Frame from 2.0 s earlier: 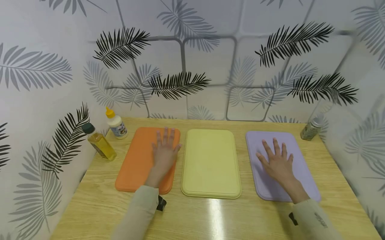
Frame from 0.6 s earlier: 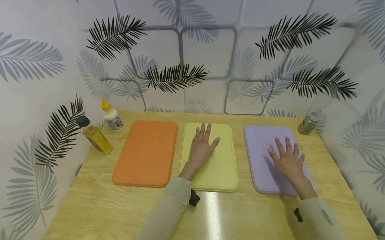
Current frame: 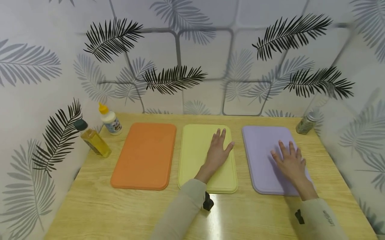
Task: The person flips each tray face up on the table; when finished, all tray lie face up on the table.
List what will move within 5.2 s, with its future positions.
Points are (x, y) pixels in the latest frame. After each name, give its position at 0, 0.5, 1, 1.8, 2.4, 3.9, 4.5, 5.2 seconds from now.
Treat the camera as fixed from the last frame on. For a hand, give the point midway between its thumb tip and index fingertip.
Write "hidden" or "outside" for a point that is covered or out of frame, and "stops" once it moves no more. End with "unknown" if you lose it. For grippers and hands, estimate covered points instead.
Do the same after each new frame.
left hand: (227, 134) (242, 139) (250, 145) (253, 157) (252, 161) (250, 157) (256, 163) (257, 174)

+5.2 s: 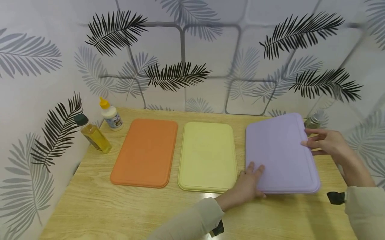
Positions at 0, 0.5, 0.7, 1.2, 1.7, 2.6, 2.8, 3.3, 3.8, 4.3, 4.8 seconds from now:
purple tray: (280, 155) (279, 152) (278, 151) (273, 147) (271, 140) (271, 138) (269, 138) (266, 142) (265, 145) (265, 149) (265, 150)
left hand: (259, 176) (257, 175) (256, 175) (256, 174) (258, 167) (267, 160) (267, 158) (264, 154) (262, 153) (251, 156) (248, 157)
right hand: (295, 135) (294, 130) (291, 127) (283, 123) (279, 117) (269, 117) (267, 116) (260, 117) (253, 120) (262, 128) (280, 153)

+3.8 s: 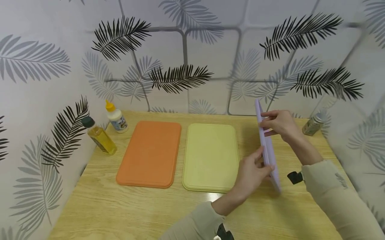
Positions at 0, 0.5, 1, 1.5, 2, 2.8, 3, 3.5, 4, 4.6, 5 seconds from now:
purple tray: (267, 145) (267, 148) (268, 150) (267, 150) (267, 153) (268, 164) (269, 165) (271, 164) (276, 162) (279, 159) (280, 158)
left hand: (264, 152) (253, 155) (250, 156) (248, 156) (246, 151) (238, 150) (238, 151) (238, 152) (241, 151) (245, 150) (246, 149)
right hand: (255, 119) (264, 127) (283, 152) (281, 159) (279, 161) (285, 168) (288, 170) (290, 167) (294, 163) (299, 160) (301, 160)

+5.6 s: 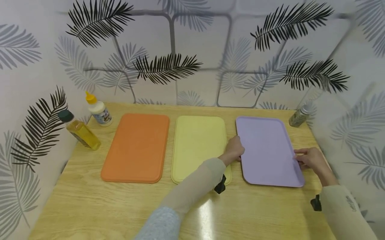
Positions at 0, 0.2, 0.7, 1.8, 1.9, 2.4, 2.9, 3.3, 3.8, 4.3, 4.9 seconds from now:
left hand: (236, 144) (236, 144) (205, 127) (184, 138) (185, 139) (183, 141) (183, 143) (182, 142) (183, 141) (184, 148) (193, 167)
right hand: (287, 152) (288, 150) (286, 142) (221, 135) (219, 137) (216, 141) (221, 138) (225, 136) (224, 133) (225, 132) (227, 130)

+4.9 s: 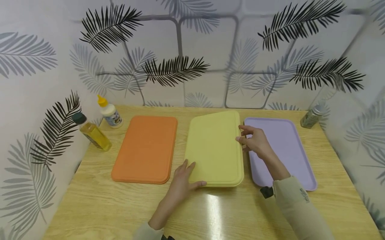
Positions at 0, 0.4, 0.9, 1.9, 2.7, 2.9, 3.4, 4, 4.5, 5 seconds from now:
yellow tray: (215, 149) (215, 148) (216, 146) (212, 140) (206, 138) (202, 140) (196, 143) (199, 147) (203, 153) (206, 155)
left hand: (200, 168) (202, 172) (207, 173) (208, 169) (207, 163) (201, 162) (182, 159) (174, 155) (177, 146) (181, 145)
right hand: (235, 131) (235, 129) (234, 122) (216, 114) (213, 114) (215, 136) (215, 149) (221, 153) (229, 156) (234, 153)

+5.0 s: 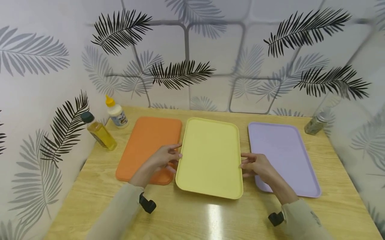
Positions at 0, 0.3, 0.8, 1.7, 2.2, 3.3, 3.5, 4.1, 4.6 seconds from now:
yellow tray: (210, 157) (212, 155) (215, 153) stops
left hand: (185, 147) (188, 147) (190, 146) (189, 145) (181, 138) (144, 138) stops
right hand: (238, 156) (239, 154) (240, 150) (241, 149) (243, 144) (194, 136) (186, 136) (173, 139) (173, 140)

